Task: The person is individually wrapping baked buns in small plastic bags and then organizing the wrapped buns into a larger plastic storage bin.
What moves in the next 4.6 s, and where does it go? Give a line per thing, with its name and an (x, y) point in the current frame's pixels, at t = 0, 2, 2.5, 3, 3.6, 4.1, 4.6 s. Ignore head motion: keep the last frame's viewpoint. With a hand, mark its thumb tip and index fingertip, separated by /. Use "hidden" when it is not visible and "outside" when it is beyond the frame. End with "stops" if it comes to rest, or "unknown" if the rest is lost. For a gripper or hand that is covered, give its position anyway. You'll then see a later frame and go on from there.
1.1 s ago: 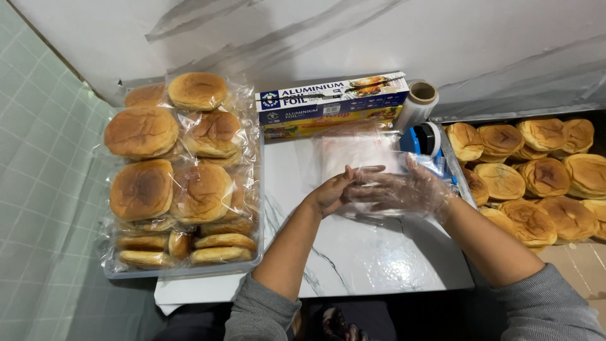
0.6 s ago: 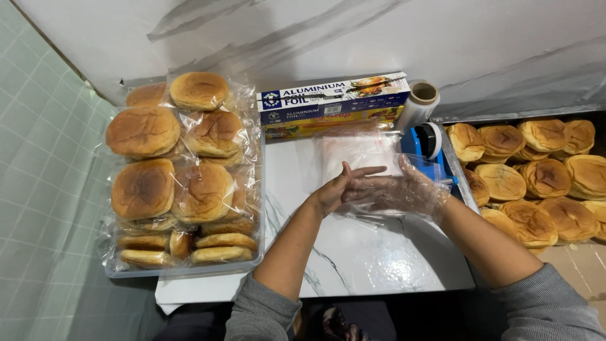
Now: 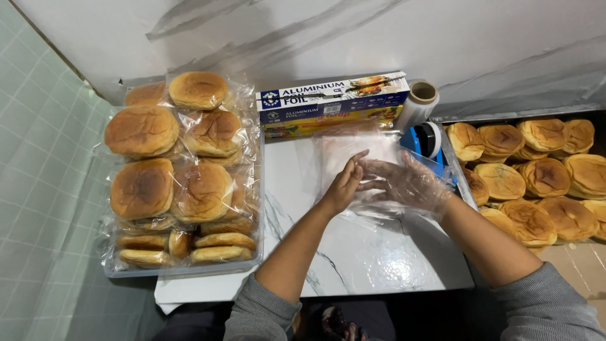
small clear plastic bag: (358, 170) (353, 159) stops
pale golden oval bun: (597, 216) (597, 216) hidden hidden (599, 174) stops
browned oval bun: (568, 218) (568, 218) (568, 218) (568, 218) (568, 218) (566, 219) outside
left hand: (360, 168)/(367, 152) (314, 148)/(331, 139) stops

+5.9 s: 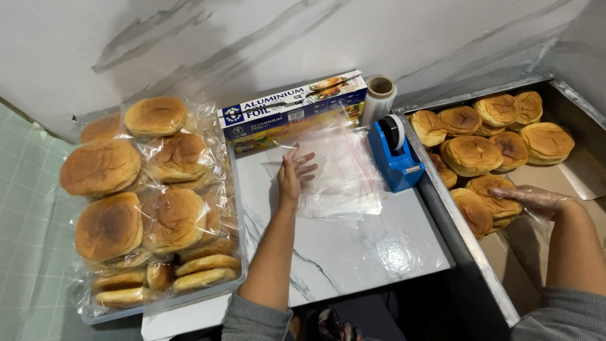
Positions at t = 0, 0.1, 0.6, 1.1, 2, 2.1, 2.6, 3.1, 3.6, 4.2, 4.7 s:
round golden bun: (493, 194) (494, 194) (513, 191) (501, 189) (488, 130) (458, 120) (377, 149) (339, 144) (330, 167) (314, 160) (308, 157)
small clear plastic bag: (324, 159) (324, 159) (324, 159) (323, 158) (322, 157) (323, 157) (329, 159) (332, 159) (330, 162) (321, 153) (314, 147)
left hand: (284, 156)/(295, 144) (285, 156)/(296, 145) (284, 156)/(296, 145) (285, 156)/(296, 145) (285, 155)/(297, 144) (285, 155)/(299, 144) (296, 156)/(308, 154) (306, 153)/(310, 148) (328, 170)/(322, 165) (316, 161)/(311, 154) (306, 157)/(306, 151)
right hand: (494, 192)/(492, 192) (494, 193)/(493, 197) (519, 194)/(515, 189) (508, 195)/(508, 189) (498, 129)/(499, 106) (465, 121)/(471, 96) (381, 147)/(379, 131) (350, 143)/(359, 127) (342, 152)/(345, 139) (367, 134)/(354, 148) (353, 144)/(348, 130)

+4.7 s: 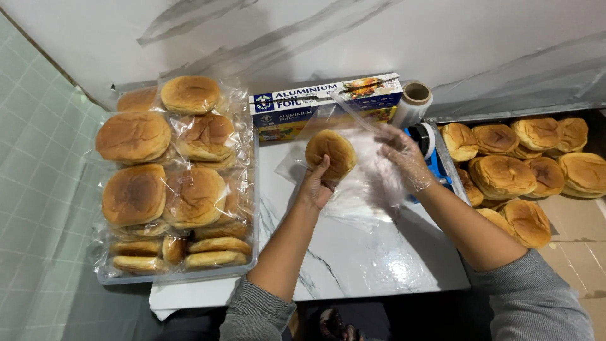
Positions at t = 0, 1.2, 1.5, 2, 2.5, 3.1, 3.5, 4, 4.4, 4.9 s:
round golden bun: (330, 155) (349, 174) (358, 159) (349, 152) (352, 165) (349, 163) (346, 163) (350, 164) (331, 165) (307, 158)
small clear plastic bag: (339, 146) (350, 168) (357, 158) (350, 151) (352, 163) (349, 163) (346, 163) (350, 159) (331, 161) (306, 157)
left hand: (329, 155)/(329, 149) (326, 150)/(330, 150) (330, 151)/(328, 151) (327, 150)/(326, 158) (326, 164)/(326, 174) (327, 163)/(330, 171) (323, 158)/(328, 165) (343, 165)/(335, 151) (325, 154)/(332, 156) (298, 150)/(303, 149)
right hand: (379, 148)/(376, 134) (377, 148)/(382, 147) (391, 139)/(390, 141) (373, 146)/(381, 144) (376, 163)/(384, 168) (345, 178)/(336, 164) (352, 185)/(345, 155) (356, 167)/(352, 157) (356, 173)/(355, 167) (367, 170)/(367, 165)

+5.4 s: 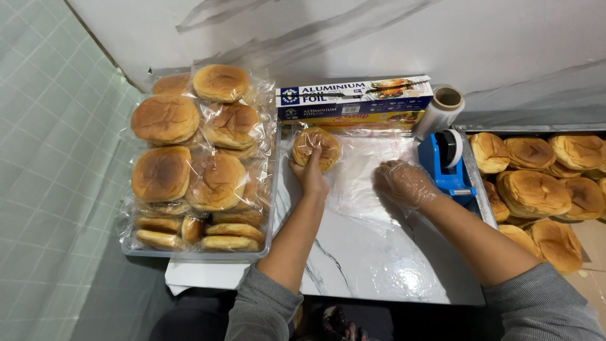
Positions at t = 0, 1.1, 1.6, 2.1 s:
round golden bun: (315, 150) (309, 155) (348, 161) (187, 94)
small clear plastic bag: (315, 149) (309, 154) (345, 157) (187, 88)
left hand: (322, 145)/(299, 150) (307, 151)/(283, 162) (344, 159)/(315, 159) (168, 88)/(160, 84)

